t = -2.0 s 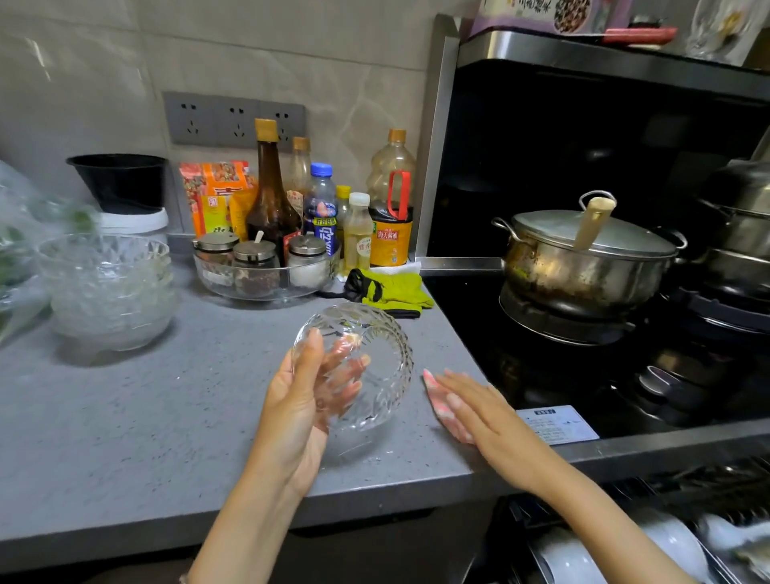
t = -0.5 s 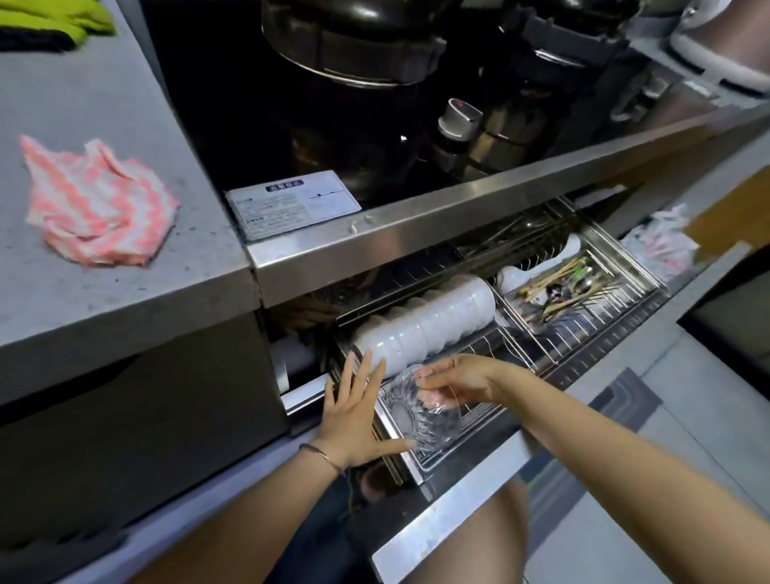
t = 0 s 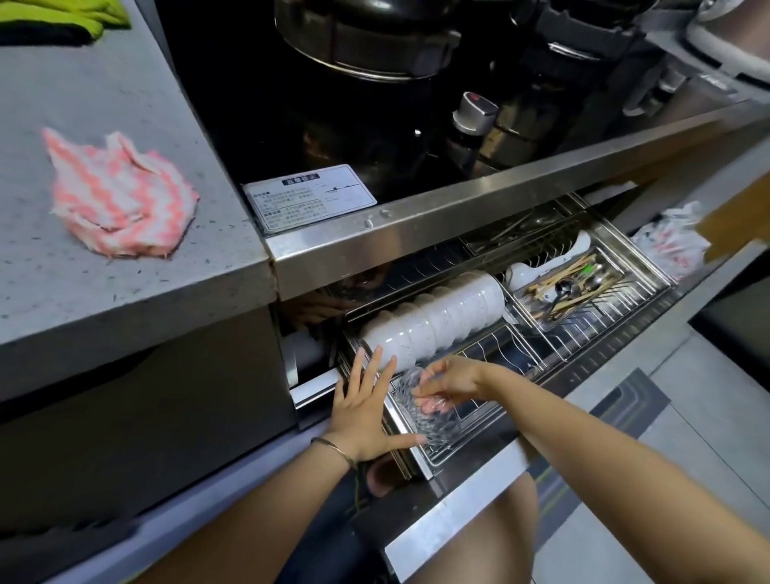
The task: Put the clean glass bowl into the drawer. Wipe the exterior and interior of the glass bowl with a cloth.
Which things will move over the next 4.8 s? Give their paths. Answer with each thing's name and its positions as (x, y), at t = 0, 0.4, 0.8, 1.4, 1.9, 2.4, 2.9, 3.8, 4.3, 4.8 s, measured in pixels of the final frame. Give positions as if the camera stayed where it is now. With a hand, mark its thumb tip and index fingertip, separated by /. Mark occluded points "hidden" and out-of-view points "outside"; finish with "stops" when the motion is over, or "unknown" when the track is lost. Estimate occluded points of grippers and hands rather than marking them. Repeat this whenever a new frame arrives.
pink and white striped cloth: (123, 200) (123, 200) (123, 200) (123, 200) (103, 200) hidden hidden outside outside outside
left hand: (425, 440)/(393, 354) (420, 425)/(390, 352) (452, 318)/(442, 288) outside outside unknown
right hand: (413, 394)/(419, 392) (422, 380)/(433, 380) (480, 274)/(468, 268) (8, 226)/(73, 189) outside/(70, 180) unknown

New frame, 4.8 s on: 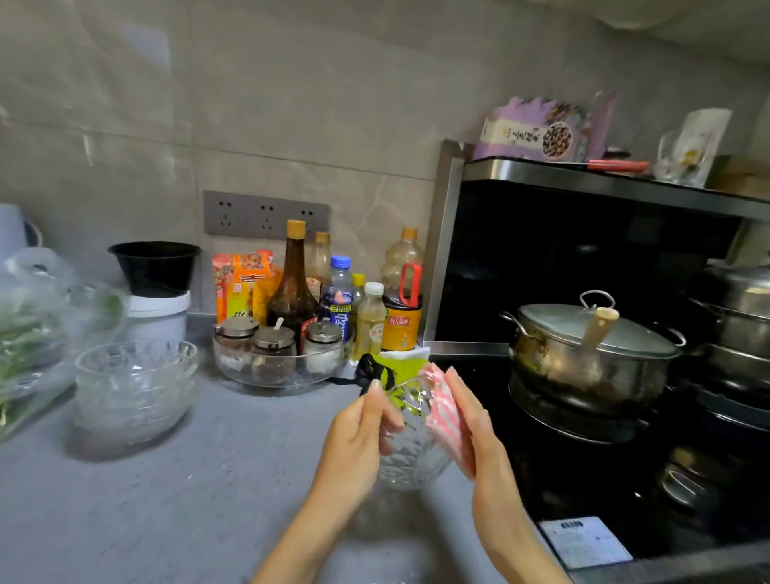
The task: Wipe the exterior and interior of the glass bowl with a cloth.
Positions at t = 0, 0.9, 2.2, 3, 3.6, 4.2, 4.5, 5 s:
clear cut-glass bowl: (411, 434) (398, 483) (379, 534) (385, 527) (411, 517) (378, 526) (386, 500) (393, 515)
pink and white striped cloth: (446, 415) (406, 462) (404, 489) (425, 472) (448, 463) (388, 505) (419, 491) (459, 472)
left hand: (376, 381)/(397, 426) (366, 408)/(410, 477) (322, 453)/(325, 549) (342, 454)/(321, 559) (394, 422)/(379, 528) (355, 431)/(391, 485) (331, 427)/(342, 513) (330, 431)/(355, 503)
right hand: (459, 410)/(446, 367) (405, 433)/(398, 394) (413, 453)/(370, 457) (417, 431)/(387, 489) (429, 420)/(464, 507) (397, 493)/(374, 437) (434, 465)/(405, 409) (439, 426)/(405, 464)

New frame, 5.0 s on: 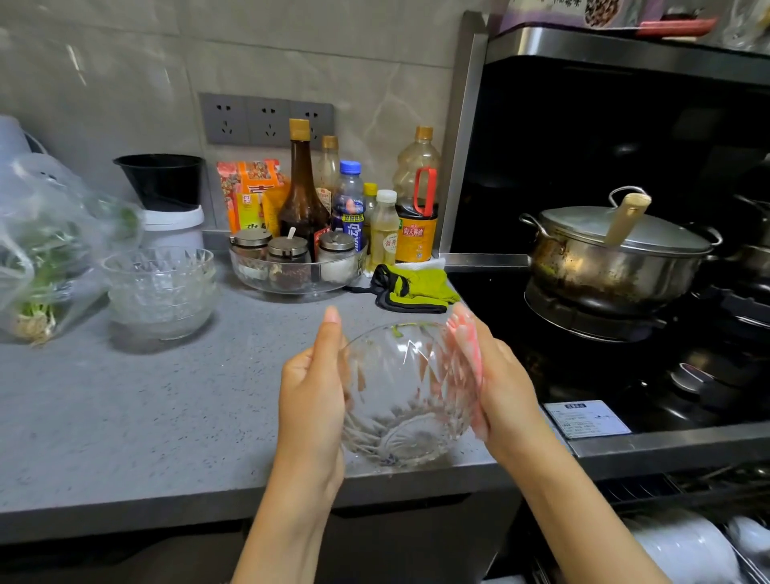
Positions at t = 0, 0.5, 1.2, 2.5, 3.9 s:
clear cut-glass bowl: (405, 394) (424, 409) (396, 389) (398, 382) (424, 404)
pink and white striped cloth: (467, 349) (453, 353) (409, 372) (412, 384) (452, 358)
left hand: (340, 307)/(367, 373) (411, 310)/(405, 403) (346, 303)/(380, 388) (353, 302)/(377, 388) (423, 296)/(406, 388)
right hand: (446, 299)/(415, 343) (428, 304)/(471, 383) (419, 333)/(393, 294) (427, 348)/(406, 294) (433, 306)/(467, 381)

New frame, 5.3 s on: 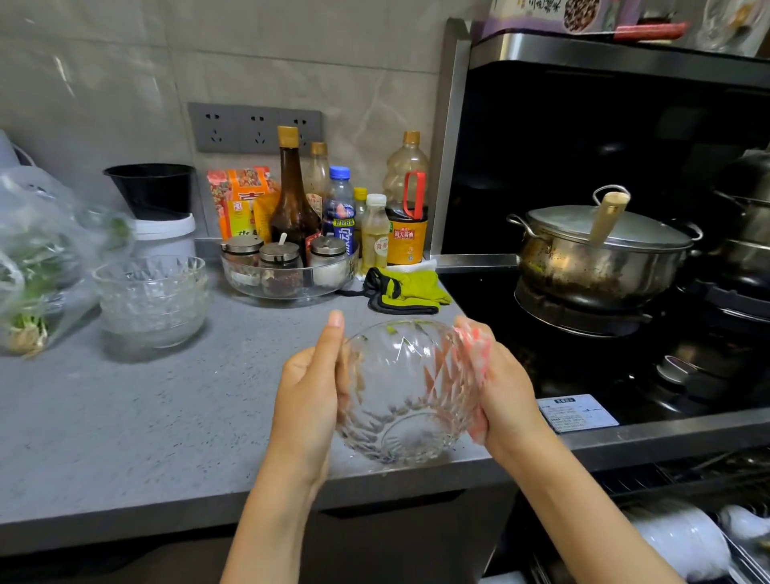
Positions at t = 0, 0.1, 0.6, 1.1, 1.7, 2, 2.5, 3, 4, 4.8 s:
clear cut-glass bowl: (405, 391) (408, 400) (405, 395) (404, 382) (410, 378) (416, 384) (414, 398) (395, 389) (395, 373) (392, 379)
pink and white striped cloth: (476, 361) (467, 356) (438, 377) (432, 375) (489, 359) (457, 377) (417, 406) (389, 409) (391, 403) (399, 390)
left hand: (345, 305)/(369, 381) (352, 301)/(372, 381) (359, 315)/(364, 380) (350, 316)/(366, 380) (342, 304)/(383, 349) (369, 330)/(388, 334) (402, 397)/(395, 333) (347, 366)/(358, 334) (381, 368)/(378, 347) (378, 358)/(376, 335)
right hand: (440, 310)/(426, 366) (437, 307)/(441, 380) (448, 338)/(414, 303) (442, 333)/(414, 290) (477, 313)/(460, 328) (473, 320)/(462, 402) (410, 357)/(429, 403) (393, 482)/(373, 433) (386, 435)/(351, 411) (412, 449)/(379, 422)

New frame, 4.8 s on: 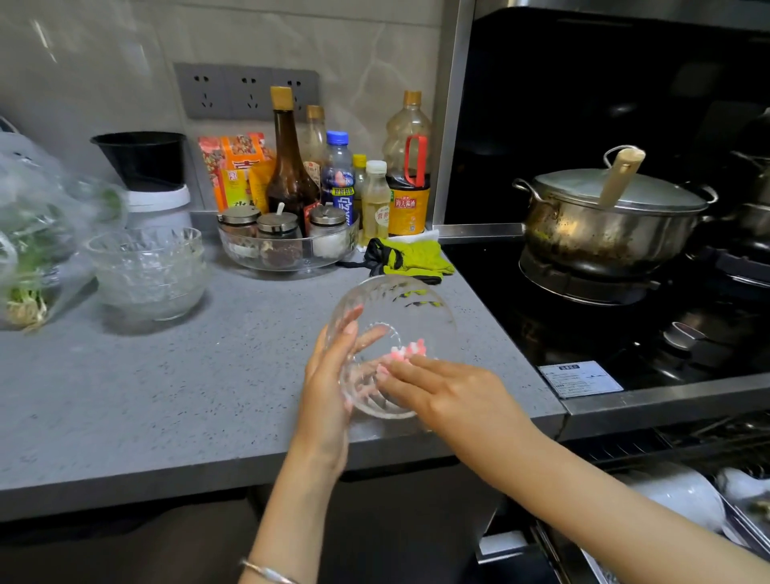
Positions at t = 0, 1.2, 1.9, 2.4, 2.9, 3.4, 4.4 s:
clear cut-glass bowl: (395, 346) (398, 350) (388, 375) (401, 382) (401, 368) (411, 345) (380, 323)
pink and white striped cloth: (402, 358) (388, 369) (407, 340) (380, 387) (380, 360) (403, 389) (483, 304)
left hand: (380, 323)/(377, 302) (354, 320)/(376, 302) (359, 326)/(382, 313) (364, 342)/(389, 327) (355, 334)/(382, 316) (351, 292)/(385, 287) (351, 297)/(366, 292)
right hand: (416, 415)/(383, 389) (414, 407)/(376, 387) (447, 381)/(399, 358) (392, 476)/(358, 407) (407, 444)/(360, 368) (400, 411)/(374, 400) (496, 273)/(468, 260)

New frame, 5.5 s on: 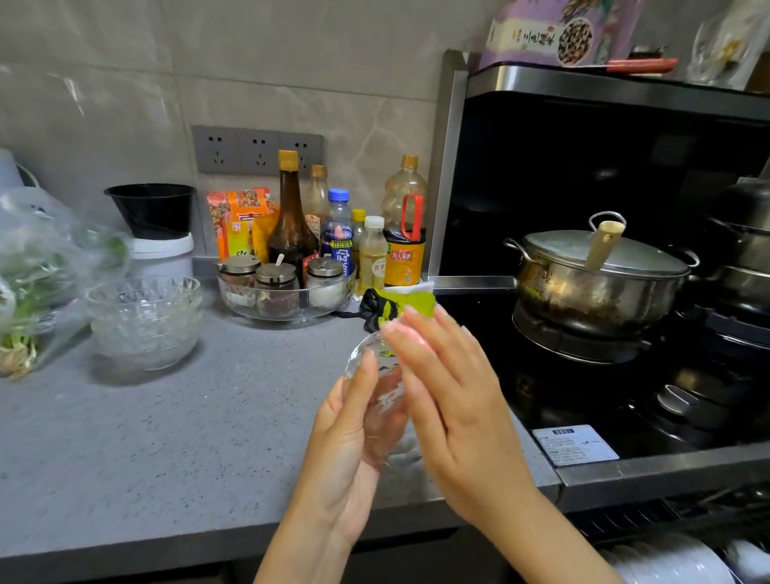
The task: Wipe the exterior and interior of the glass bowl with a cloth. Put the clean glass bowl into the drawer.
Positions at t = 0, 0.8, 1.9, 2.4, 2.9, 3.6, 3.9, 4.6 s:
clear cut-glass bowl: (387, 395) (402, 405) outside outside outside stops
left hand: (377, 355)/(404, 350) (361, 374)/(373, 370) outside/(620, 578) outside/(614, 583) outside outside/(626, 582) outside/(736, 569) (441, 432)/(435, 396)
right hand: (404, 367)/(382, 318) (476, 413)/(461, 391) outside outside outside outside (759, 559)/(741, 544) (478, 441)/(479, 414)

